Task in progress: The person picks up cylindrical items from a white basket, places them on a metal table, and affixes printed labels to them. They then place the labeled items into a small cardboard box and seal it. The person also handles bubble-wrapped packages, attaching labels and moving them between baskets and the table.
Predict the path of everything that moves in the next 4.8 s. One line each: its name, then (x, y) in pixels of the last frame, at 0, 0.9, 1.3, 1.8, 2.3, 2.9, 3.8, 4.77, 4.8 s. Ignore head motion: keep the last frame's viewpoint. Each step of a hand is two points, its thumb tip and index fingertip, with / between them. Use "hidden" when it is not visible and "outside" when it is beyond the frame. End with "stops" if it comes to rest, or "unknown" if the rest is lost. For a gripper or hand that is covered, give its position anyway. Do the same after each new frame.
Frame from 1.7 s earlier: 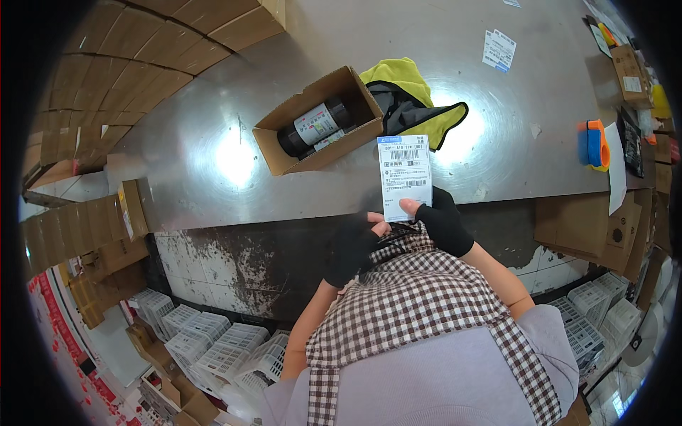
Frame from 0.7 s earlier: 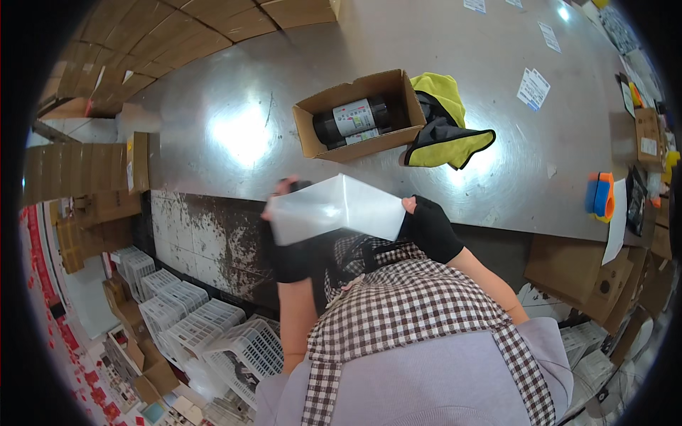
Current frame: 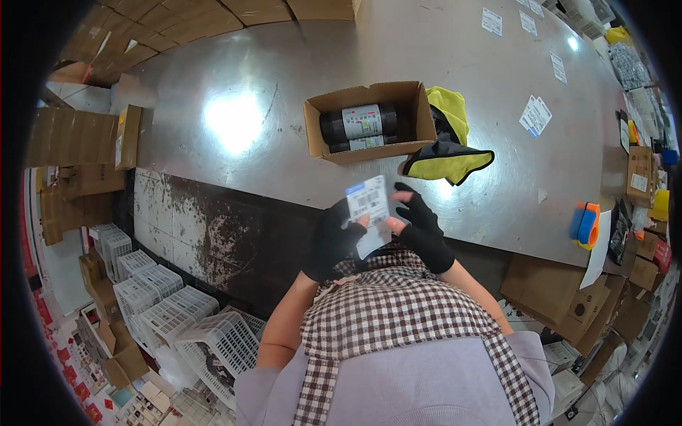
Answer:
open cardboard box with black rolls: (369, 121) (369, 121) (369, 116) (369, 93) (371, 99) (403, 89) outside stops
white shipping label: (369, 215) (388, 205) (390, 201) (359, 139) (365, 125) (387, 94) hidden hidden hidden
white shipping label with QR code: (536, 116) (536, 116) (536, 116) (536, 116) (536, 116) (536, 116) (536, 116) (524, 122) (524, 123)
white label backing paper: hidden hidden hidden hidden hidden hidden (304, 136) (472, 194) (472, 193)
left hand: (366, 217)/(367, 203) (319, 165)/(312, 156) (330, 145)/(321, 143) (333, 88)/(325, 83) (329, 100)/(324, 87) (382, 139)/(393, 119) (278, 101)/(289, 97) (468, 171)/(473, 179) (469, 171)/(473, 179)
right hand: (389, 223)/(391, 215) (414, 203)/(411, 205) (415, 199)/(413, 202) (377, 127)/(375, 121) (389, 93)/(388, 69) (420, 76)/(432, 70) (320, 133)/(317, 120) (526, 116)/(519, 110) (529, 119)/(522, 113)

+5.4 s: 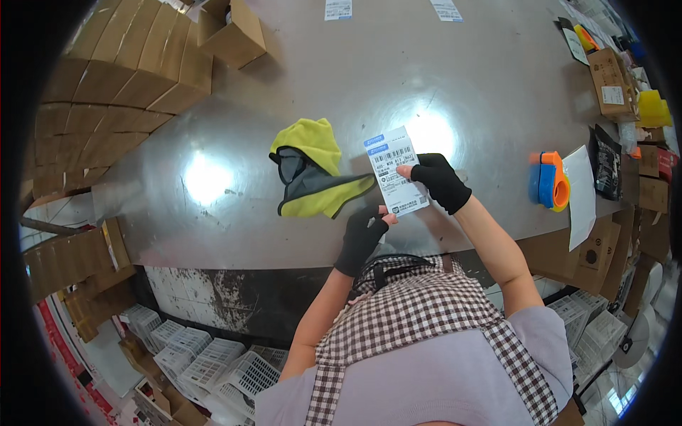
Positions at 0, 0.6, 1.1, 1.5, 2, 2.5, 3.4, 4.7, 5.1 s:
white shipping label with QR code: (399, 170) (338, 199) (337, 197) (337, 202) (301, 251) (273, 241) (266, 223) stops
white shipping label with QR code: hidden (329, 219) (265, 215) (259, 217) (216, 203) (220, 188) (215, 201) stops
left hand: (389, 215)/(392, 213) (327, 240)/(336, 246) (268, 236)/(276, 240) (261, 237)/(261, 232) (217, 224)/(217, 228) (242, 242)/(247, 243) (236, 332)/(239, 332) (199, 381)/(199, 380) (191, 386)/(191, 384)
right hand: (403, 169)/(397, 169) (359, 202)/(361, 208) (362, 196)/(361, 201) (361, 201)/(361, 207) (314, 242)/(325, 244) (288, 233)/(299, 237) (249, 322)/(249, 317) (179, 365)/(179, 363) (183, 375)/(184, 375)

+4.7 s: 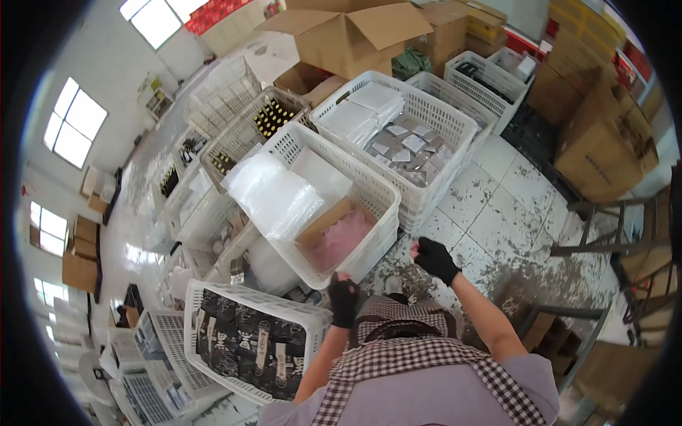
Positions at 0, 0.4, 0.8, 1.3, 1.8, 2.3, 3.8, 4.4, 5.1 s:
white bubble mailer: (346, 122) (346, 122) (343, 125) (339, 115) (353, 411) outside outside stops
white bubble mailer: (377, 101) (377, 101) (371, 102) (369, 97) (278, 311) outside outside outside outside
left hand: (345, 281)/(347, 281) (351, 203)/(356, 206) (347, 149)/(353, 151) (331, 136)/(336, 141) (376, 410)/(387, 404) outside outside outside outside
right hand: (411, 253)/(413, 250) (388, 126)/(387, 129) (381, 115)/(383, 118) (374, 105)/(377, 108) (299, 286)/(304, 283) outside outside outside outside

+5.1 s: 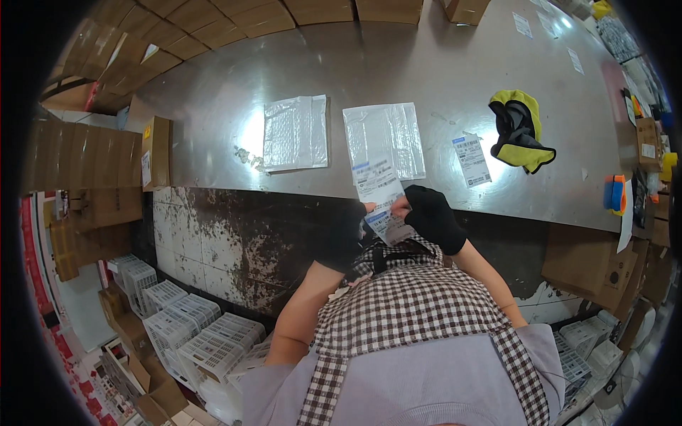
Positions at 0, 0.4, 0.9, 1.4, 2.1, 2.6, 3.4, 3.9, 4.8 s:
white shipping label with QR code: (378, 184) (379, 181) (380, 180) (382, 172) (382, 171) (408, 178) (401, 146) stops
white shipping label with QR code: (388, 224) (385, 225) (395, 208) (405, 192) (401, 204) (343, 241) (291, 213) (294, 215) (341, 218)
white label backing strip: hidden hidden hidden hidden hidden (356, 222) (287, 220) (290, 223) (302, 189)
left hand: (364, 225)/(369, 208) (376, 222)/(381, 206) (374, 222)/(382, 202) (372, 194)/(378, 199) (384, 209)/(382, 203) (313, 253)/(318, 230) (277, 234)/(280, 218) (280, 236)/(276, 217) (295, 208)/(285, 194)
right hand: (398, 215)/(393, 205) (391, 218)/(387, 206) (389, 216)/(394, 212) (399, 201)/(408, 174) (400, 198)/(393, 182) (431, 156)/(432, 171) (401, 181)/(399, 156) (395, 156)/(394, 135) (339, 219)/(332, 213)

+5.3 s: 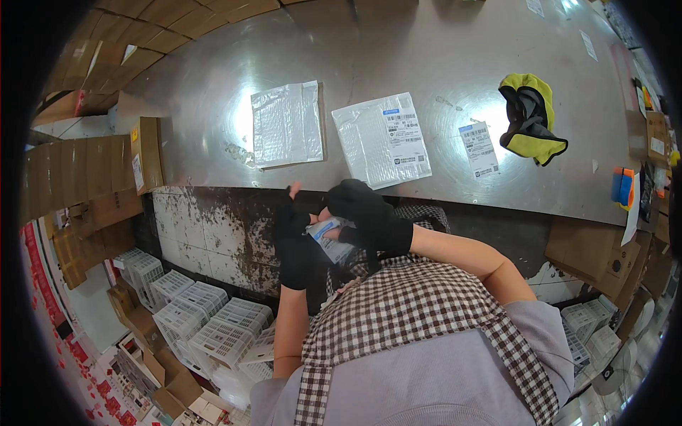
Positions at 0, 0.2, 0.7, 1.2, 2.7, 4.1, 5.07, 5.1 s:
white shipping label with QR code: (404, 135) (404, 135) (404, 135) (404, 135) (398, 133) (405, 136) (387, 130) (388, 130)
white shipping label with QR code: (335, 241) (334, 241) (329, 246) (285, 186) (310, 122) (303, 129) (309, 121) (334, 125)
white bubble mailer: (287, 125) (287, 125) (287, 125) (287, 125) (289, 120) (286, 128) (301, 124) (325, 128)
white bubble mailer: (380, 142) (380, 142) (380, 142) (380, 142) (379, 141) (384, 142) (366, 132) (373, 130)
white label backing strip: hidden hidden hidden (288, 234) hidden (299, 194) (273, 205) (290, 207)
left hand: (316, 220)/(313, 214) (322, 224)/(316, 225) (318, 230)/(316, 223) (278, 221)/(282, 213) (313, 128)/(287, 104) (299, 161)/(296, 139) (278, 155)/(279, 157) (296, 160)/(293, 160)
right hand: (333, 233)/(329, 212) (333, 239)/(328, 225) (325, 236)/(320, 228) (312, 162)/(315, 162) (390, 154)/(401, 129) (410, 185)/(412, 161) (397, 149)/(399, 144) (398, 147)/(394, 144)

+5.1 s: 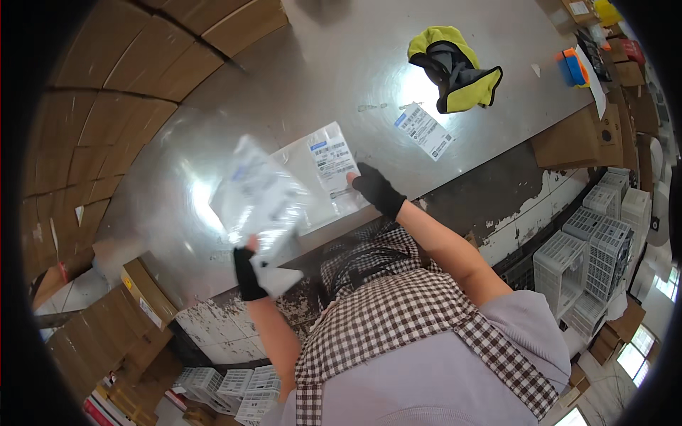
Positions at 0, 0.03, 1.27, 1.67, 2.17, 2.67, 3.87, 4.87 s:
white shipping label with QR code: (424, 131) (424, 131) (424, 131) (423, 134) (422, 134) (422, 135) (403, 146) (225, 389)
white shipping label with QR code: (264, 192) (288, 182) hidden hidden hidden hidden hidden hidden
white bubble mailer: (259, 199) (282, 190) hidden hidden hidden hidden hidden hidden
white label backing strip: (277, 280) (292, 273) hidden hidden hidden hidden hidden hidden
left hand: (256, 236)/(258, 236) (273, 231)/(272, 231) (392, 226)/(393, 233) (397, 223)/(395, 224) (389, 241)/(398, 244) (396, 236)/(402, 233) (402, 287)/(397, 275) (271, 379)/(269, 376)
right hand: (352, 175)/(352, 167) (352, 173)/(348, 170) outside (436, 134)/(427, 122) (441, 142)/(436, 121) (434, 160)/(432, 125) (414, 145)/(413, 137) (224, 381)/(227, 377)

